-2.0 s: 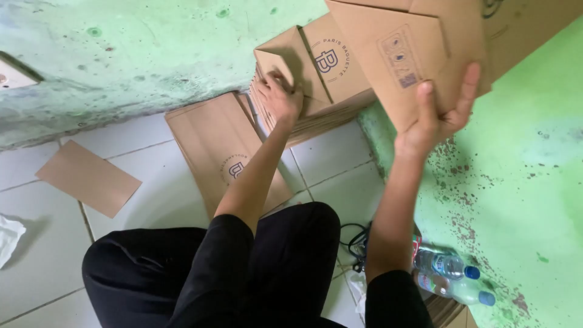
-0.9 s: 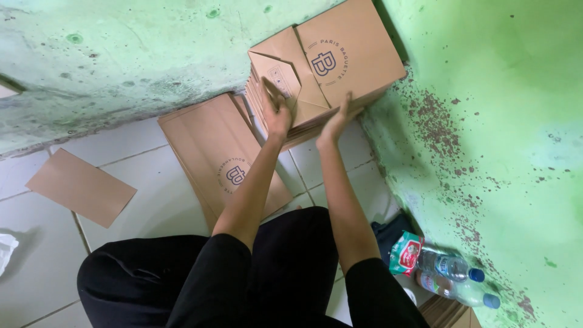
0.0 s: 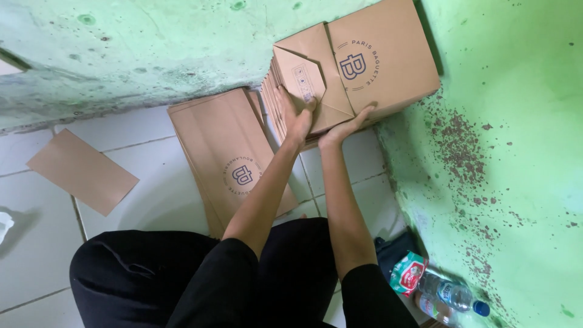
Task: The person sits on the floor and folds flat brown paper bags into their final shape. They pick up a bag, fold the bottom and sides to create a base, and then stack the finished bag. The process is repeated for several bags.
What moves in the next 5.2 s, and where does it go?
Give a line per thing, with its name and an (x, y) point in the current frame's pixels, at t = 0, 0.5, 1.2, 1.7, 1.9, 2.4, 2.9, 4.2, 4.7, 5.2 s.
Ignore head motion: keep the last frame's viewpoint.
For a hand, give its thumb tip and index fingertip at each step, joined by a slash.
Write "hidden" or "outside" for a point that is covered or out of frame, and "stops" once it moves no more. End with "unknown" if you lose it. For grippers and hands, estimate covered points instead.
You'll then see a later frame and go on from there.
brown paper bag sleeve: (230, 157) (230, 157) (230, 157) (229, 163) (229, 169) (227, 170) (199, 212) outside outside (240, 327)
left hand: (315, 99)/(279, 85) (309, 104)/(280, 87) (313, 106)/(292, 76) (217, 199)/(211, 186) (236, 211)/(226, 193) (227, 198)/(216, 181) (231, 214)/(205, 191) (253, 285)/(258, 239) (246, 292)/(245, 251) (245, 275)/(241, 254)
right hand: (382, 93)/(369, 93) (345, 74)/(352, 94) (380, 104)/(363, 104) (272, 167)/(291, 157) (275, 178)/(285, 166) (270, 189)/(270, 198) (232, 230)/(232, 225) (253, 289)/(245, 263) (248, 305)/(236, 280) (255, 293)/(267, 248)

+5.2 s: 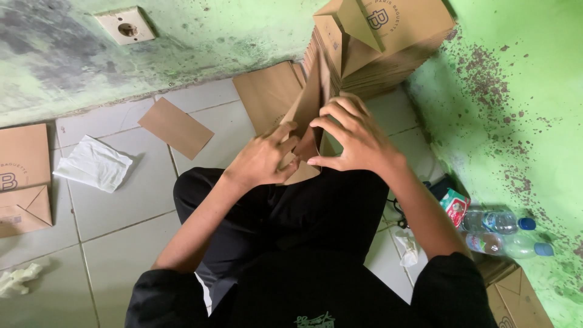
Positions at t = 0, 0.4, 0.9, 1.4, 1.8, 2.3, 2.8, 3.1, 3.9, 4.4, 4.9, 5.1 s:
brown paper bag sleeve: (308, 114) (311, 95) (326, 97) (335, 108) (350, 110) (342, 104) (340, 103) (335, 107) (344, 110) (323, 104) (304, 94) (300, 92)
left hand: (298, 161)/(294, 148) (286, 132)/(286, 125) (305, 147)/(302, 141) (291, 160)/(280, 148) (288, 149)/(265, 145) (296, 123)/(284, 114) (304, 156)/(315, 117) (298, 146)/(297, 138) (298, 155)/(290, 157) (294, 164)/(281, 168) (280, 134)/(283, 133) (269, 130)/(274, 125)
right hand: (308, 164)/(315, 125) (347, 120)/(321, 87) (318, 139)/(317, 135) (321, 166)/(322, 156) (343, 160)/(357, 154) (339, 140)/(371, 135) (340, 138)/(346, 117) (327, 155)/(337, 145) (329, 161)/(336, 157) (330, 160)/(329, 159) (349, 131)/(342, 133) (348, 117)/(342, 116)

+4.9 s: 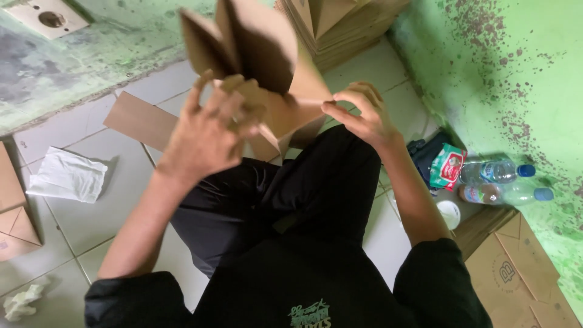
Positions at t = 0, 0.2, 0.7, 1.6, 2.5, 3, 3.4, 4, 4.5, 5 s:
brown paper bag sleeve: (260, 77) (257, 74) (243, 94) (235, 92) (225, 102) (257, 77) (312, 70) (305, 107) (303, 109) (298, 116)
left hand: (250, 120)/(254, 118) (239, 116)/(243, 110) (262, 130)/(274, 121) (231, 124)/(247, 128) (231, 127)/(234, 139) (288, 139)/(267, 144) (256, 117)/(258, 113) (301, 142)/(294, 139) (294, 145)/(290, 142) (294, 149)/(291, 149)
right hand: (329, 103)/(322, 107) (326, 86)/(319, 87) (278, 131)/(299, 118) (274, 126)/(266, 122) (281, 135)/(280, 131) (291, 130)/(288, 137) (292, 148)/(296, 132) (299, 138)/(303, 131) (315, 144)/(308, 135) (308, 149)/(309, 149)

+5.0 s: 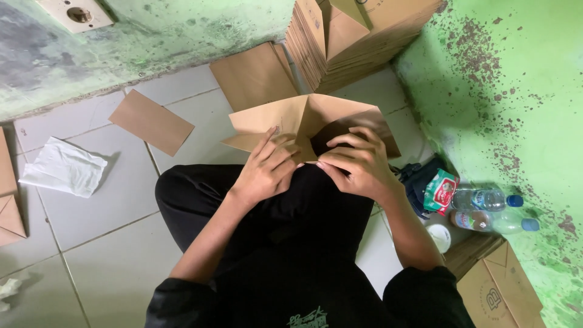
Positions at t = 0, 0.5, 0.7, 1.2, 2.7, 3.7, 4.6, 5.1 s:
brown paper bag sleeve: (312, 129) (309, 134) (303, 138) (306, 131) (327, 106) (296, 105) stops
left hand: (305, 161)/(302, 160) (297, 164)/(294, 168) (293, 168)/(293, 174) (278, 165)/(289, 166) (301, 152)/(291, 139) (287, 158)/(278, 136) (273, 151)/(271, 142) (279, 156)/(270, 113)
right hand: (319, 162)/(319, 162) (309, 163)/(314, 168) (310, 166)/(341, 169) (329, 184)/(361, 175) (322, 154)/(335, 143) (322, 134)/(320, 119) (309, 151)/(315, 141) (306, 154)/(309, 138)

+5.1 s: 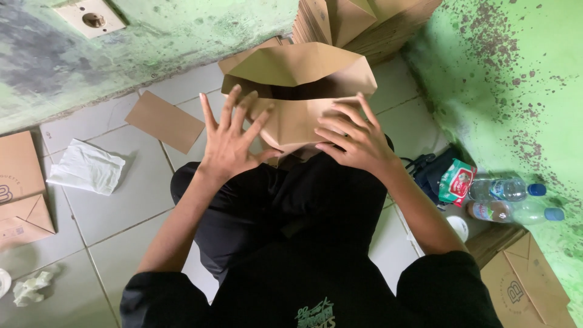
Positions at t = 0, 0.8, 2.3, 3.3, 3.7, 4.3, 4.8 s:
brown paper bag sleeve: (297, 96) (312, 96) (299, 95) (297, 95) (293, 95) (286, 90) (289, 85)
left hand: (285, 149)/(275, 106) (302, 155)/(301, 135) (300, 150)/(292, 139) (300, 147)/(290, 139) (294, 148)/(287, 140) (283, 141)/(279, 142) (264, 124)/(264, 116)
right hand: (313, 146)/(315, 130) (306, 147)/(304, 125) (322, 148)/(327, 136) (317, 143)/(317, 140) (317, 141)/(317, 135) (311, 135)/(306, 131) (346, 105)/(329, 103)

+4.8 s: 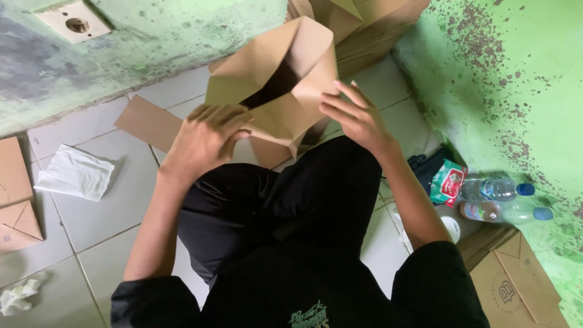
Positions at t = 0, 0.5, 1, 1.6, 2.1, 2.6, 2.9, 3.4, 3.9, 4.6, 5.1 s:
brown paper bag sleeve: (275, 89) (271, 83) (272, 92) (269, 98) (276, 100) (277, 94) (280, 93) (288, 92) (293, 91) (273, 71) (289, 69)
left hand: (250, 129)/(250, 121) (262, 133)/(266, 126) (251, 135)/(266, 138) (266, 175)/(286, 117) (262, 164)/(300, 129) (261, 140)/(273, 127) (264, 135)/(268, 136) (298, 141)/(289, 146) (298, 139)/(292, 144) (286, 102)/(288, 112) (314, 135)/(292, 114)
right hand: (333, 108)/(316, 107) (275, 134)/(272, 123) (272, 150)/(279, 107) (269, 167)/(270, 135) (277, 164)/(284, 132) (278, 150)/(285, 131) (282, 145)/(283, 132) (301, 141)/(299, 136) (307, 142)/(303, 142) (324, 122)/(321, 110) (325, 109)/(324, 102)

